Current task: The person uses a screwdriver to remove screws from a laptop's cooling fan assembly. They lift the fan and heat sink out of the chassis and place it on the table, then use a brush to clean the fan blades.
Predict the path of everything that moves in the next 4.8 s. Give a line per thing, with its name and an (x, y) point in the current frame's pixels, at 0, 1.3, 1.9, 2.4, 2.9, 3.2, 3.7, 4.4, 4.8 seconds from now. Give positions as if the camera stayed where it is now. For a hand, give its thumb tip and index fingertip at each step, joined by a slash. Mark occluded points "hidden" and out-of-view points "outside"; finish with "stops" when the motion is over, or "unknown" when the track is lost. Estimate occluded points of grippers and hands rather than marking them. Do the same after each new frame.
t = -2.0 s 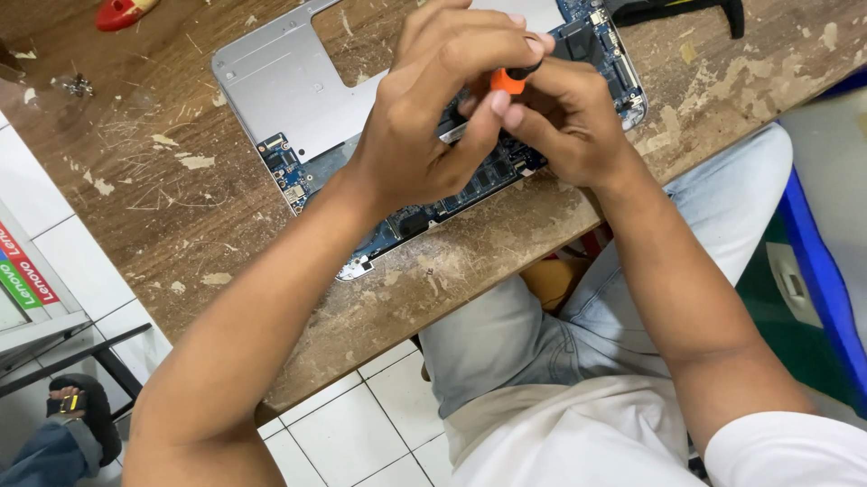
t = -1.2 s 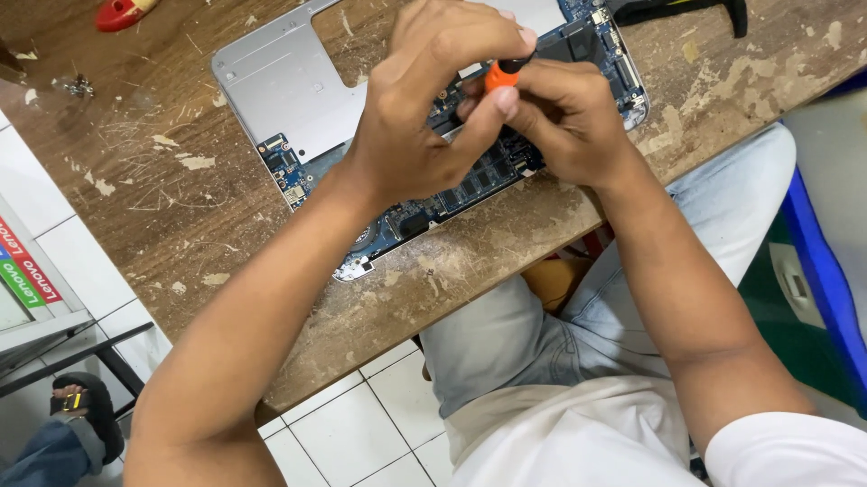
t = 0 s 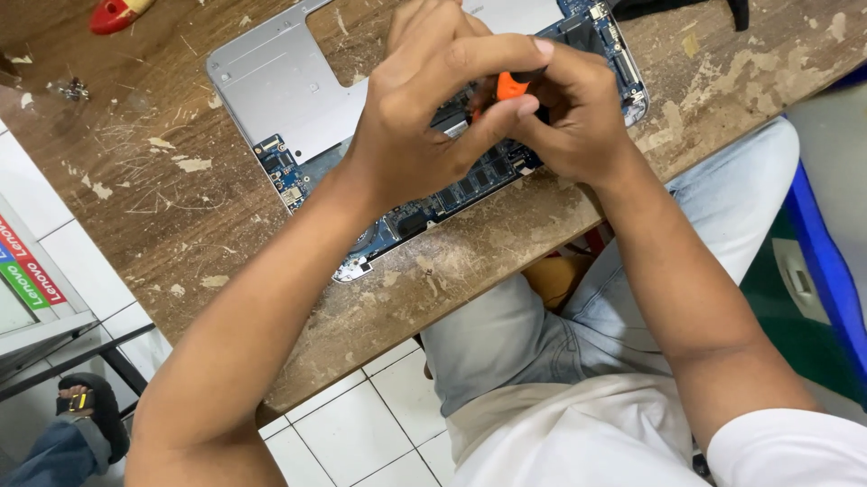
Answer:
orange and black screwdriver: (509, 88) (585, 26) (657, 9) (673, 130) (667, 137) (673, 136) (700, 99) (724, 3) (566, 68)
dual fan and copper heat sink assembly: (451, 124) (450, 130) (455, 129) (462, 125) (467, 128) (472, 128) (471, 128) (457, 146) (444, 147)
left hand: (531, 91)/(539, 55) (446, 157)/(411, 122) (450, 150)/(420, 109) (442, 142)/(425, 125) (440, 154)/(425, 135) (436, 152)/(426, 144) (482, 150)/(430, 132) (531, 131)/(526, 99) (528, 122)/(528, 98)
right hand: (501, 112)/(492, 90) (569, 37)/(574, 14) (657, 17)/outside (647, 152)/(640, 133) (640, 158)/(636, 139) (646, 158)/(639, 137) (673, 118)/(664, 105) (706, 24)/(682, 26) (564, 80)/(568, 92)

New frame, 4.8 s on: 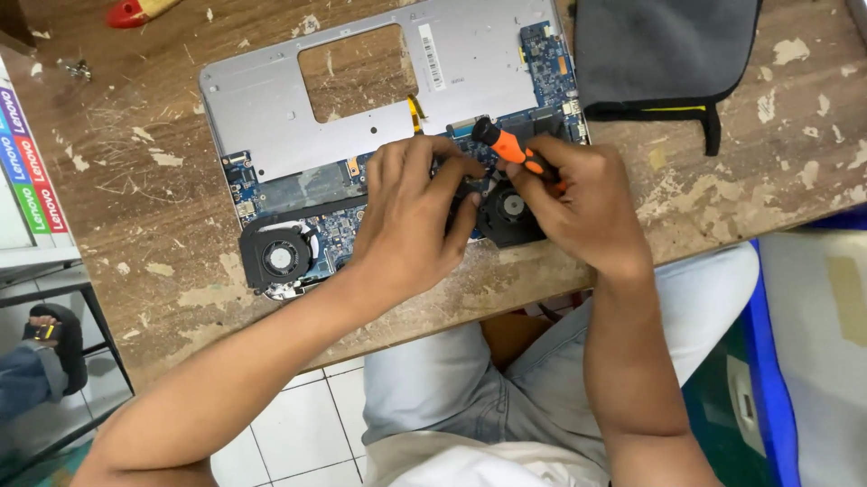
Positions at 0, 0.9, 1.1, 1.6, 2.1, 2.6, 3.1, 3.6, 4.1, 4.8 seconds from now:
orange and black screwdriver: (519, 156) (492, 161) (490, 160) (499, 155) (518, 166) stops
dual fan and copper heat sink assembly: (393, 198) (386, 197) (385, 197) (383, 199) (425, 191) (421, 186) (422, 187) (423, 186) (421, 188) (413, 190)
left hand: (469, 197)/(473, 175) (473, 196)/(463, 178) (472, 194)/(463, 178) (475, 200)/(470, 178) (422, 225)/(394, 188) (305, 242)/(299, 231) (310, 236)/(306, 233) (314, 234)/(306, 233) (304, 236)/(302, 230) (322, 209)/(308, 198)
right hand: (514, 166)/(517, 177) (522, 178)/(503, 167) (522, 178)/(505, 169) (523, 174)/(512, 157) (508, 173)/(521, 186) (514, 171)/(526, 177) (514, 172)/(530, 184) (511, 171)/(526, 181) (513, 172)/(526, 181) (506, 172)/(522, 188)

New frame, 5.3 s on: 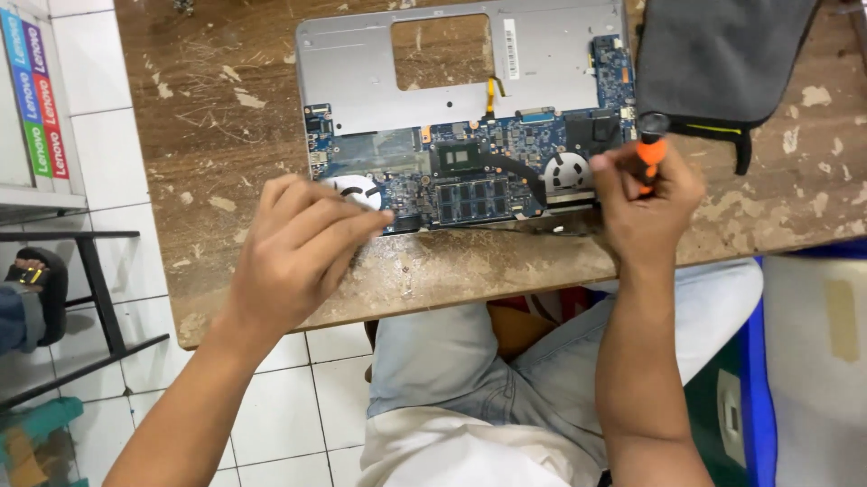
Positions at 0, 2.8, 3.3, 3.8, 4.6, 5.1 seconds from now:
orange and black screwdriver: (650, 156) (547, 9) (544, 37) (515, 70) stops
dual fan and copper heat sink assembly: (474, 227) (450, 183) (452, 169) stops
left hand: (373, 228)/(385, 217) (393, 177)/(382, 166) unknown
right hand: (596, 151)/(607, 166) (527, 17)/(551, 6) (524, 52)/(543, 27) (504, 82)/(511, 58) (513, 67)/(520, 41) (513, 49)/(522, 37)

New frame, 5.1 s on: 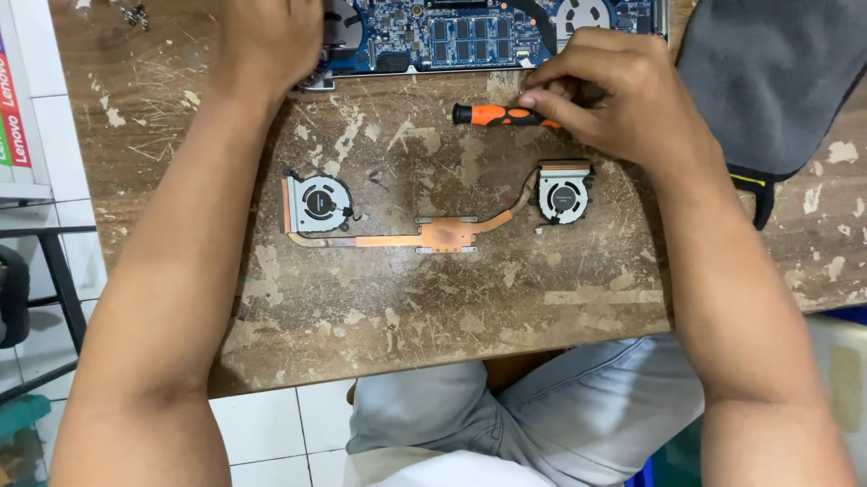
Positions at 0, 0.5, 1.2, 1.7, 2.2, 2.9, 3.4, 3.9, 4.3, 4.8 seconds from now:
dual fan and copper heat sink assembly: (446, 235) (446, 235) (446, 235) (433, 239) (436, 239) (431, 235) (430, 237) (429, 236) (421, 241) (424, 243)
wooden brush with red-tipped handle: hidden (464, 76) (541, 82) (616, 75) (649, 120) (624, 127) (662, 129) (695, 128) (731, 211) (731, 220)
right hand: (521, 97)/(531, 85) (529, 99)/(562, 60) (542, 129)/(558, 111) (578, 105)/(577, 107) (559, 138)/(595, 142) (569, 127)/(618, 145) (595, 122)/(629, 155) (629, 107)/(656, 136) (644, 188)/(694, 168) (632, 208)/(659, 199)

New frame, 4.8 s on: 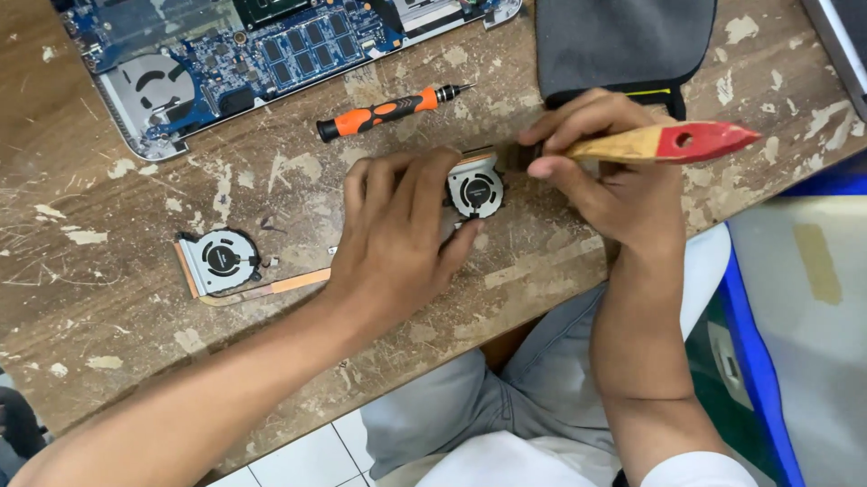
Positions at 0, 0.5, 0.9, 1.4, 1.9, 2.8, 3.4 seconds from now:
wooden brush with red-tipped handle: (626, 146) (562, 181) (521, 205) (552, 173) (568, 174) (585, 181) (591, 166)
left hand: (479, 226)/(452, 154) (473, 226)/(443, 147) (474, 231)/(439, 132) (476, 228)/(442, 134) (477, 229)/(443, 134) (473, 225)/(446, 140) (471, 225)/(454, 151)
right hand: (527, 166)/(552, 147) (488, 192)/(492, 175) (449, 217)/(459, 201) (488, 160)/(501, 166) (488, 161)/(506, 166) (505, 178)/(516, 185) (516, 150)/(524, 156)

